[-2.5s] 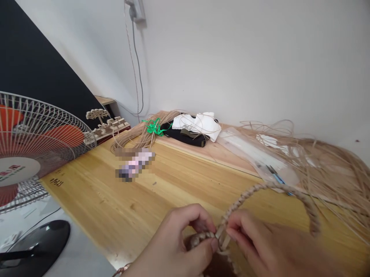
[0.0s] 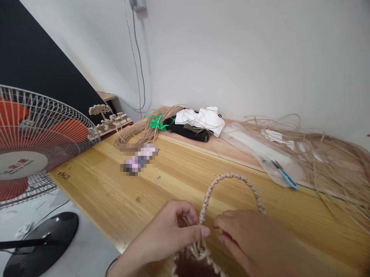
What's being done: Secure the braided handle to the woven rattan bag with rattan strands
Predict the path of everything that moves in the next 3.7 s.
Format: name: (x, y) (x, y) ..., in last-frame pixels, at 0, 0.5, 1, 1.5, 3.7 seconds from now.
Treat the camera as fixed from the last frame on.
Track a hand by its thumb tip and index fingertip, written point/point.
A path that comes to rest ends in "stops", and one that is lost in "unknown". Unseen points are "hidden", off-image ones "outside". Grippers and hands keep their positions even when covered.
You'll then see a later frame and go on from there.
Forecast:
woven rattan bag with braided handle: (199, 267) (193, 274) (194, 274) (193, 270) (217, 274)
left hand: (210, 235)/(196, 232) (206, 240)/(196, 249) (205, 237)/(204, 231) (200, 267)/(208, 256) (195, 243)/(203, 241)
right hand: (225, 235)/(224, 249) (230, 246)/(225, 255) (230, 247)/(224, 258) (229, 209)/(216, 204) (246, 191)/(242, 186)

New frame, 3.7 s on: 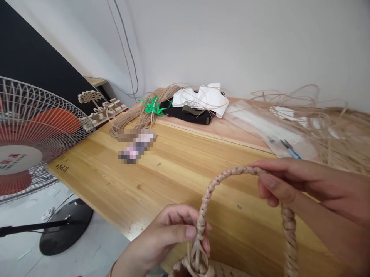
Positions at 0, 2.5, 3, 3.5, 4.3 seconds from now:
woven rattan bag with braided handle: (223, 269) (236, 233) (209, 205) (201, 181) (216, 202)
left hand: (198, 233)/(207, 230) (209, 209)/(208, 214) (185, 194)/(183, 200) (181, 177)/(181, 176) (203, 184)/(195, 167)

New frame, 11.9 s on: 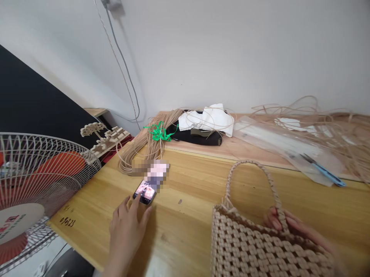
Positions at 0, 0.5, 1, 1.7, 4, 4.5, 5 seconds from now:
woven rattan bag with braided handle: hidden hidden (262, 243) (262, 243) (256, 249) stops
left hand: (145, 205)/(138, 194) (142, 209)/(138, 198) (142, 208)/(137, 198) (142, 210)/(139, 200) (226, 212)/(230, 213) (227, 214)/(232, 216) (227, 212)/(232, 215)

